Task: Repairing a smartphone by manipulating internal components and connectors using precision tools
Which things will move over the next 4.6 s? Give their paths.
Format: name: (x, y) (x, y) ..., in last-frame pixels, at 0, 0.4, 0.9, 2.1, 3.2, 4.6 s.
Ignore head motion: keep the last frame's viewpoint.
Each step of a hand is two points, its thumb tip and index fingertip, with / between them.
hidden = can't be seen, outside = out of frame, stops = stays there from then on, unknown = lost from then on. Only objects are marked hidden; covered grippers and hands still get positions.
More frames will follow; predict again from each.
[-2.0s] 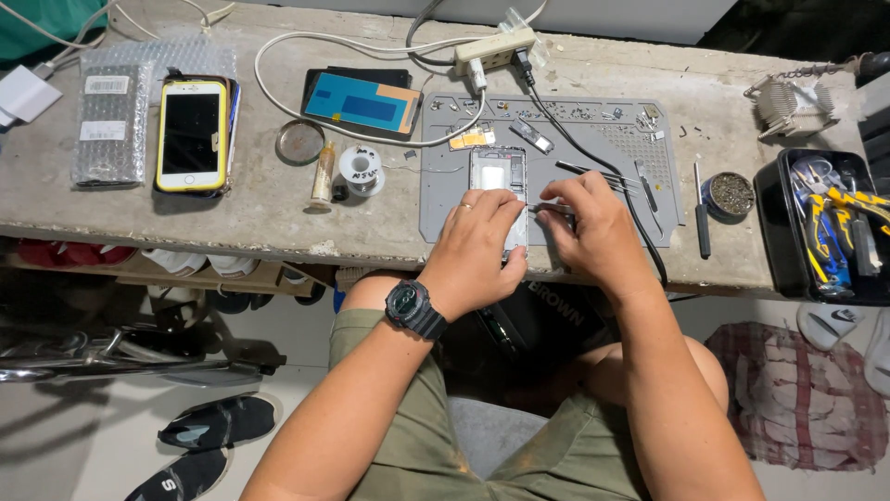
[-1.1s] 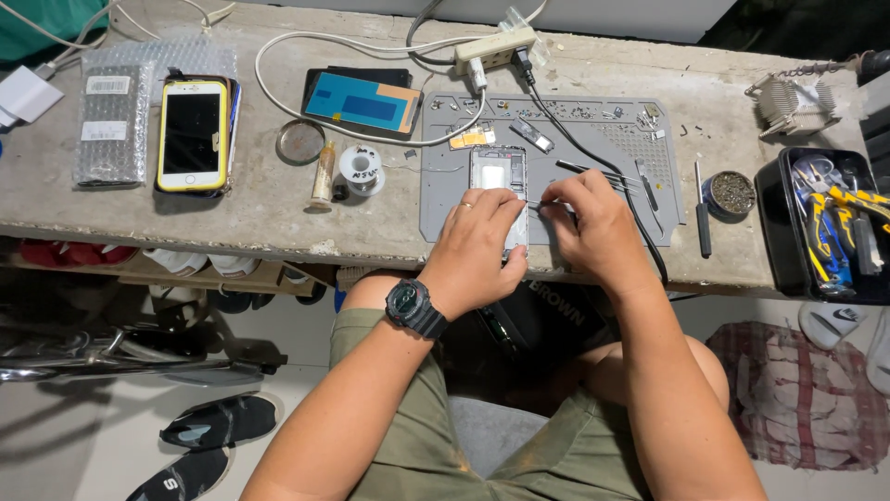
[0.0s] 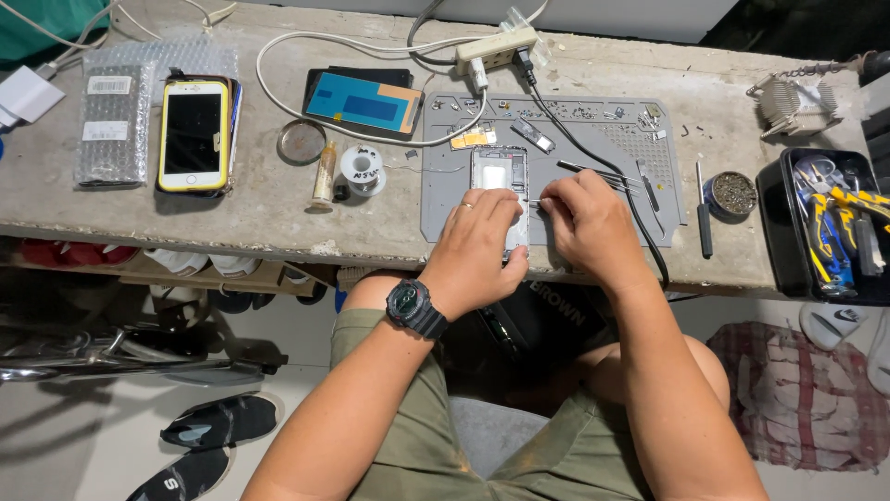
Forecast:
left hand: (519, 253)/(518, 216) (521, 254)/(526, 221) (519, 252)/(526, 220) (520, 252)/(526, 221) (554, 269)/(531, 218) (553, 252)/(526, 216)

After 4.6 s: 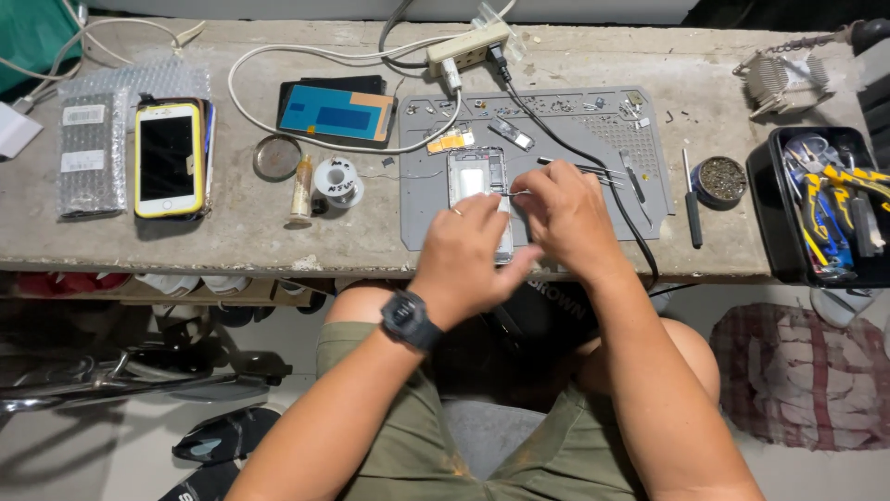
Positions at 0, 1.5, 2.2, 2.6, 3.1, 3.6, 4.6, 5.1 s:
left hand: (534, 254)/(506, 218) (501, 190)/(496, 191) (503, 187)/(495, 191) (500, 187)/(495, 191) (500, 186)/(494, 190) stops

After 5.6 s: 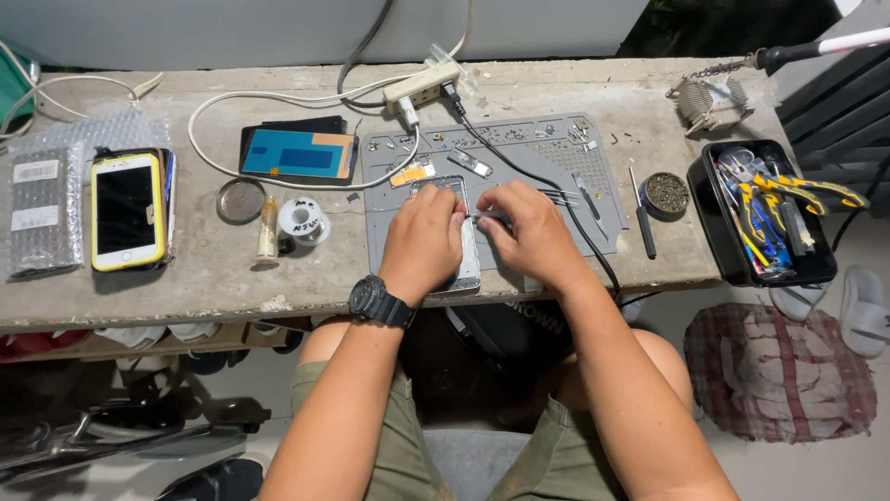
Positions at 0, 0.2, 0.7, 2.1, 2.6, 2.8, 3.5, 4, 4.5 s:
left hand: (460, 213)/(458, 216) (456, 217)/(459, 210) (466, 236)/(455, 194) stops

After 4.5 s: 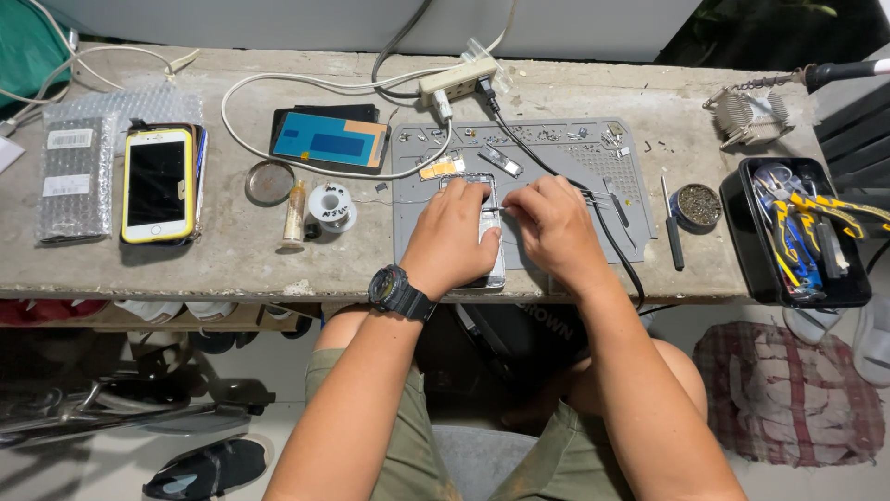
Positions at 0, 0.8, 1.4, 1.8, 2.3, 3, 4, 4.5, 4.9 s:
thin metal precision blade tool: (506, 209) (516, 196) (527, 206) (491, 205) (540, 222) (540, 215) (583, 269) (656, 283) (602, 287)
left hand: (494, 233)/(486, 192) (493, 233)/(486, 193) (523, 202)/(532, 194) (488, 186)/(498, 186) (533, 215)/(545, 211) (536, 214)/(557, 212) (577, 267)/(562, 283) (636, 283)/(628, 295) (612, 302)/(605, 293)
right hand: (511, 207)/(509, 207) (515, 200)/(509, 194) (535, 212)/(534, 200) (555, 215)/(550, 209) (555, 218)/(548, 216) (550, 216)/(549, 197) (598, 265)/(603, 272) (664, 288)/(661, 290) (831, 258)/(828, 255)

